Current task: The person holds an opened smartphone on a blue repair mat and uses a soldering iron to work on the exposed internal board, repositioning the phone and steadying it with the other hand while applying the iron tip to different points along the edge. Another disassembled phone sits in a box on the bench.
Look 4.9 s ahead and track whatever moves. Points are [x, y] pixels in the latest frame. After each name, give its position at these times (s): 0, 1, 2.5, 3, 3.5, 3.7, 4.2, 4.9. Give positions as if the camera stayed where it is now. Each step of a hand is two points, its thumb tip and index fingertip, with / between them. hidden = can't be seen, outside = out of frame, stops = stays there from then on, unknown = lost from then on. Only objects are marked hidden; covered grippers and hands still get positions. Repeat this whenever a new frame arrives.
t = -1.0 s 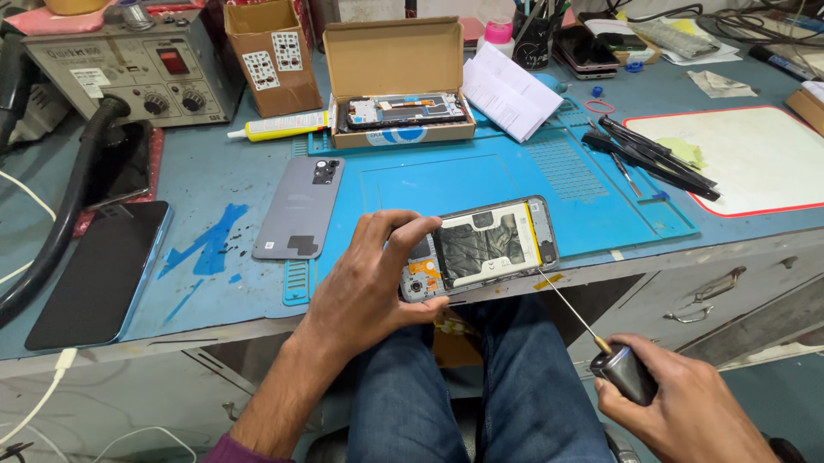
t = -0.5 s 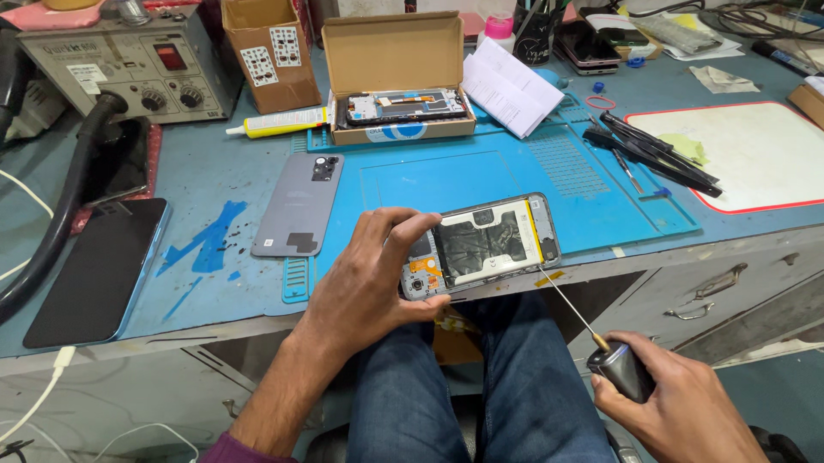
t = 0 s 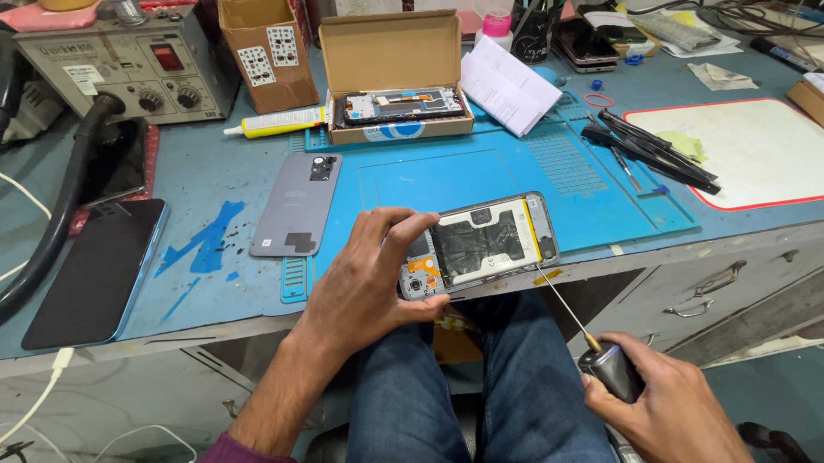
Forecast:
dark handheld soldering tool with long thin tip: [605, 363] [561, 376] [599, 367] stops
right hand: [586, 380]/[601, 337] [536, 391]/[555, 340] [571, 377]/[594, 339] [586, 380]/[602, 342] [578, 379]/[598, 345] [575, 379]/[595, 344] [582, 384]/[600, 348] [581, 382]/[598, 345]

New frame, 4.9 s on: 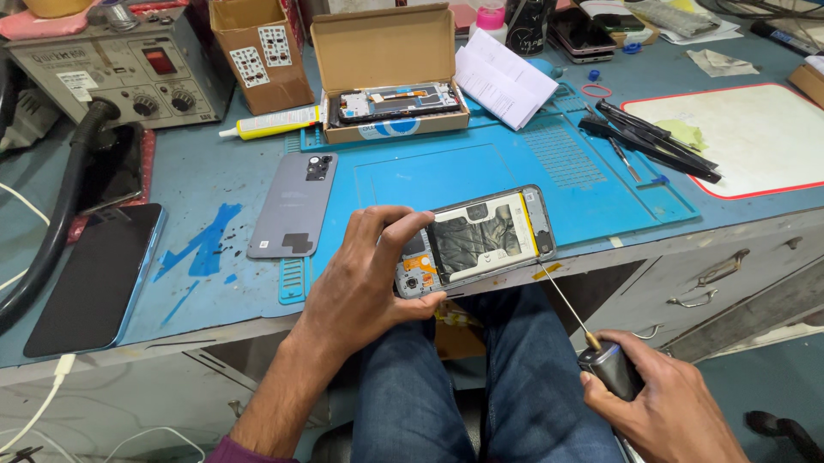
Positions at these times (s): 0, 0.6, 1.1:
dark handheld soldering tool with long thin tip: [605, 361] [592, 366] [574, 370]
right hand: [584, 376]/[601, 338] [573, 381]/[585, 344] [554, 389]/[567, 348]

